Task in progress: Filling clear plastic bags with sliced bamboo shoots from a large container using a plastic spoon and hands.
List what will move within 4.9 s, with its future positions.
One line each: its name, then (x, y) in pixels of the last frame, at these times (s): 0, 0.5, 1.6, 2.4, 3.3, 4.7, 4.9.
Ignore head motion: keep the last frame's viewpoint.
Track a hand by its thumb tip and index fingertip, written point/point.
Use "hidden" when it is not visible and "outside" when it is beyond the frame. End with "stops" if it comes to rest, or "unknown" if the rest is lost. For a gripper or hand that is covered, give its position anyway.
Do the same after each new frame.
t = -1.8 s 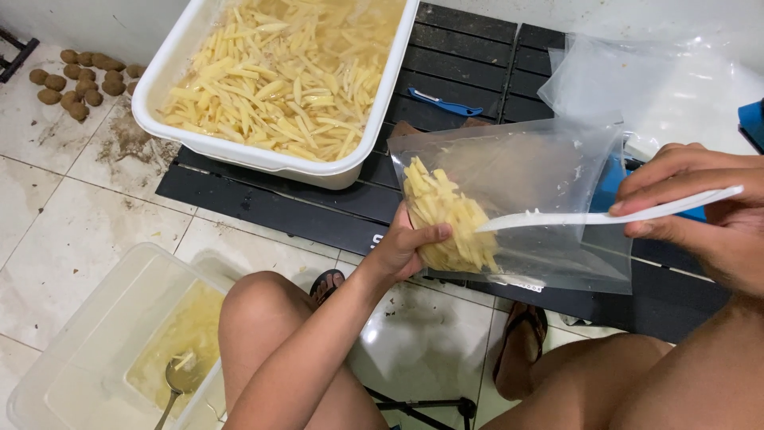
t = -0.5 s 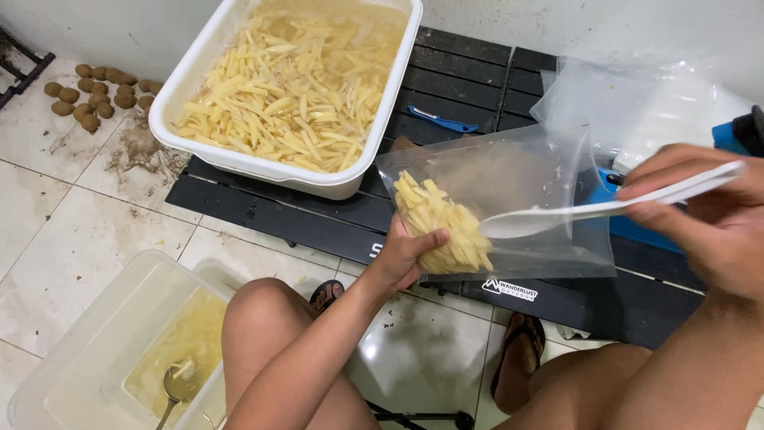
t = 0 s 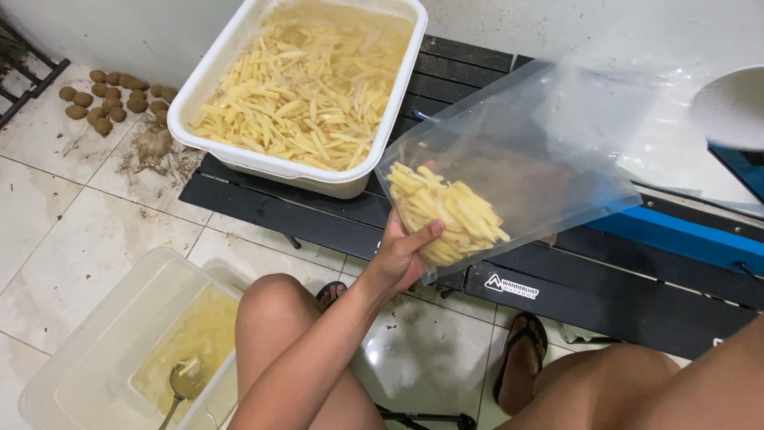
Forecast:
clear plastic bag of yellow sliced strips: (489, 185) (484, 192) (236, 104) (258, 76) (262, 56) (261, 41) (259, 42)
white plastic spoon: (655, 181) (721, 150) (602, 142) (323, 84) (325, 76) stops
left hand: (445, 223)/(434, 172) (459, 245)/(450, 195) (206, 149)/(213, 96) (208, 108)/(219, 69) (216, 75)/(213, 34) (215, 65)/(214, 25) (216, 63)/(213, 24)

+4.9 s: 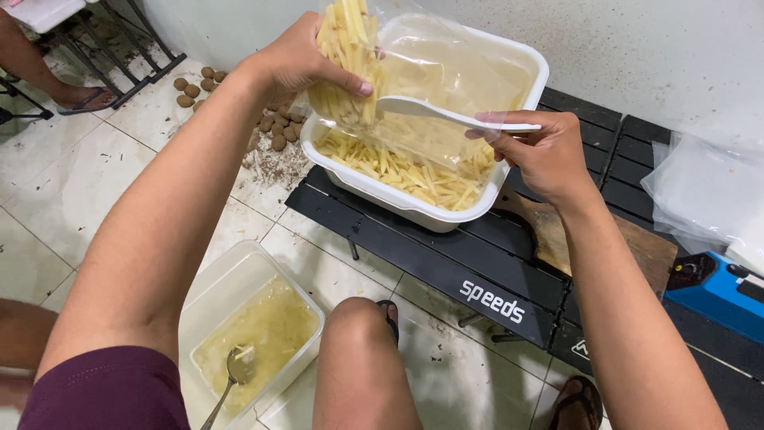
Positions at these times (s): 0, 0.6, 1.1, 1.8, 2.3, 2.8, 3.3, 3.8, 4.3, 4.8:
clear plastic bag of yellow sliced strips: (406, 78) (401, 79) (393, 76) (388, 74) (387, 73) (386, 73) (393, 66) (386, 60) (403, 85) (579, 234)
white plastic spoon: (457, 117) (450, 113) (443, 108) (439, 107) (437, 105) (438, 105) (446, 104) (464, 85) outside (744, 245)
left hand: (365, 92)/(367, 56) (360, 85)/(358, 45) (350, 81)/(344, 44) (348, 78)/(344, 47) (346, 77)/(341, 46) (348, 76)/(344, 46) (353, 73)/(349, 36) (348, 83)/(354, 48) (378, 134)/(393, 112) (496, 262)/(519, 231)
right hand: (484, 135)/(481, 119) (477, 133)/(474, 114) (468, 129)/(465, 110) (464, 126)/(462, 108) (461, 123)/(459, 109) (462, 124)/(461, 107) (470, 126)/(467, 108) (495, 101)/(490, 83) outside outside

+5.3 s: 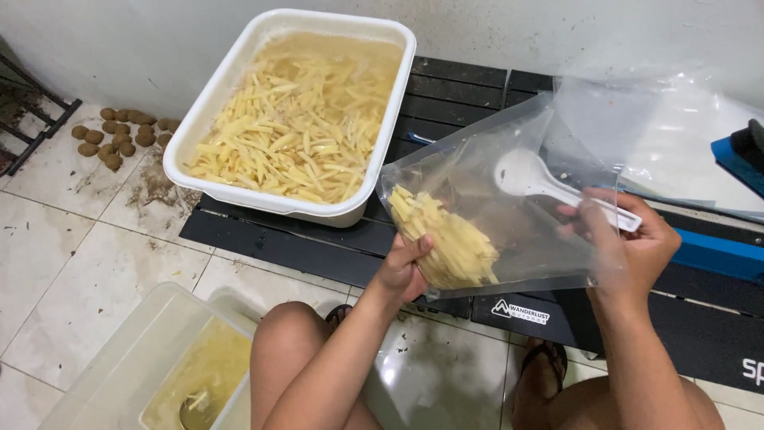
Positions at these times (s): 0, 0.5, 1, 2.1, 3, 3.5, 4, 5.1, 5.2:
clear plastic bag of yellow sliced strips: (489, 209) (478, 184) (513, 162) (589, 145) (605, 140) (600, 141) (596, 142) (543, 171) (545, 172)
white plastic spoon: (563, 192) (520, 208) (546, 227) (514, 210) stops
left hand: (430, 242)/(446, 210) (424, 226)/(449, 202) (474, 216)/(473, 172) (455, 183)/(462, 171) (440, 178)/(443, 168) (454, 191)/(454, 179) (458, 197)/(452, 172) (488, 209)/(491, 206) (498, 216)/(491, 203)
right hand: (585, 203)/(588, 195) (539, 229)/(548, 215) (560, 211)/(547, 190) (575, 197)/(598, 171) (593, 188)/(618, 168) (578, 193)/(604, 169) (580, 189)/(606, 168) (603, 191)/(595, 156) (598, 190)/(594, 156)

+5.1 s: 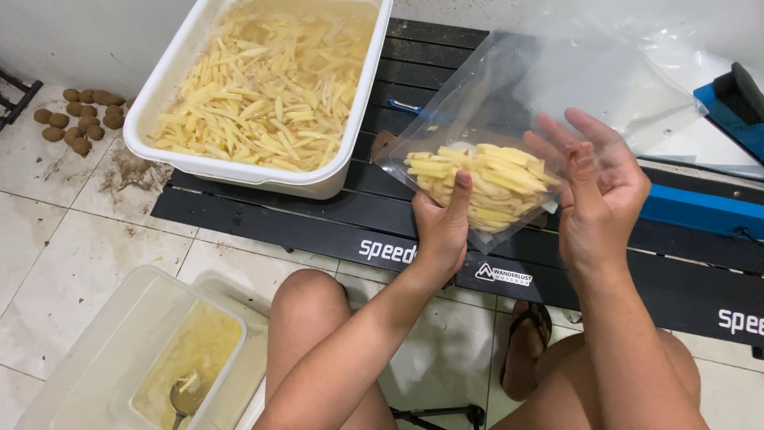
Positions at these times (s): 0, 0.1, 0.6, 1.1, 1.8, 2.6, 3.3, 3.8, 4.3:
clear plastic bag of yellow sliced strips: (519, 137) (522, 137) (498, 160) (467, 215) (437, 223) (462, 149) (494, 134) (491, 135) (501, 123)
left hand: (464, 178)/(468, 177) (474, 185)/(468, 174) (417, 184)/(461, 161) (363, 213)/(433, 190) (361, 227)/(411, 191) (420, 200)/(407, 171) (459, 230)/(428, 169) (451, 226)/(424, 171) (449, 215)/(443, 192)
right hand: (576, 150)/(570, 117) (572, 149)/(570, 117) (579, 159)/(576, 134) (501, 199)/(518, 176) (501, 204)/(509, 201) (442, 217)/(466, 160) (487, 196)/(509, 141) (483, 197)/(507, 137) (497, 188)/(527, 134)

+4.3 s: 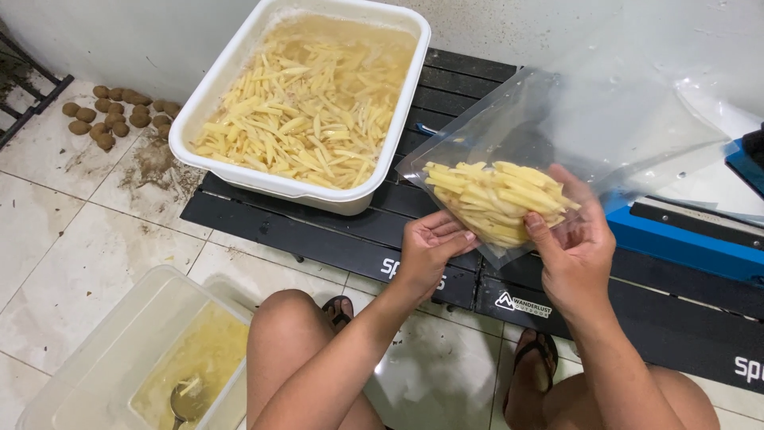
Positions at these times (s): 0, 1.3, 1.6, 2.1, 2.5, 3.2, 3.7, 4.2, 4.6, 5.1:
clear plastic bag of yellow sliced strips: (537, 155) (526, 162) (498, 168) (365, 137) (271, 113) (213, 118) (219, 115) (230, 113) (245, 112) (251, 112)
left hand: (475, 237)/(469, 214) (493, 248)/(481, 209) (475, 229)/(457, 198) (378, 212)/(327, 181) (272, 171)/(233, 140) (218, 167)/(180, 135) (223, 163)/(188, 135) (229, 158)/(196, 129) (236, 157)/(202, 129) (236, 157)/(203, 124)
right hand: (530, 216)/(561, 167) (540, 209)/(564, 168) (509, 223)/(531, 180) (506, 232)/(525, 181) (417, 238)/(424, 194) (263, 160)/(251, 136) (267, 157)/(253, 135) (274, 155)/(258, 137) (283, 158)/(267, 143) (285, 159)/(269, 143)

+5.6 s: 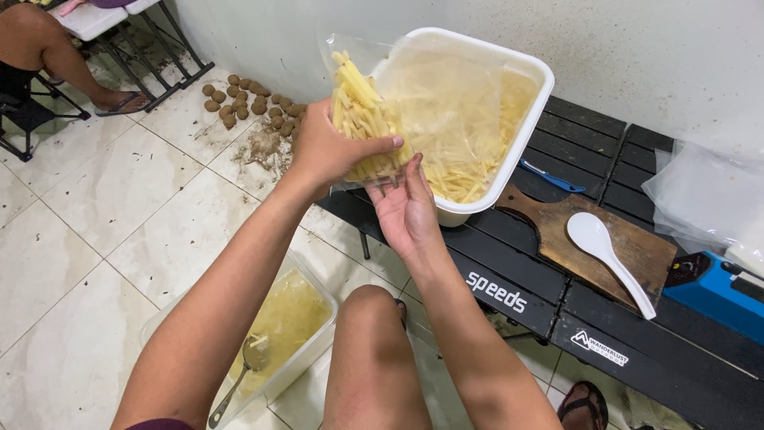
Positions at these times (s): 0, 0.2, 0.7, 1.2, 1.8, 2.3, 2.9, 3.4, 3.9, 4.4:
clear plastic bag of yellow sliced strips: (408, 113) (409, 113) (412, 114) (412, 113) (409, 118) (401, 129) (602, 230) (617, 233) (602, 246) (603, 251)
white plastic spoon: (610, 259) (610, 259) (610, 259) (610, 259) (610, 259) (610, 259) (626, 261) outside (745, 307) (702, 292)
left hand: (398, 150)/(372, 117) (398, 151)/(373, 118) (403, 150)/(377, 116) (408, 152)/(381, 116) (401, 151)/(378, 122) (381, 174)/(383, 151) (530, 268)/(547, 222) (553, 267)/(555, 220) (547, 275)/(552, 222) (551, 282)/(554, 228)
right hand: (418, 157)/(404, 142) (420, 157)/(404, 141) (422, 156)/(406, 143) (422, 157)/(406, 142) (423, 161)/(407, 146) (546, 249)/(540, 234) (644, 295)/(651, 290) outside (761, 330)/outside (721, 300)/outside

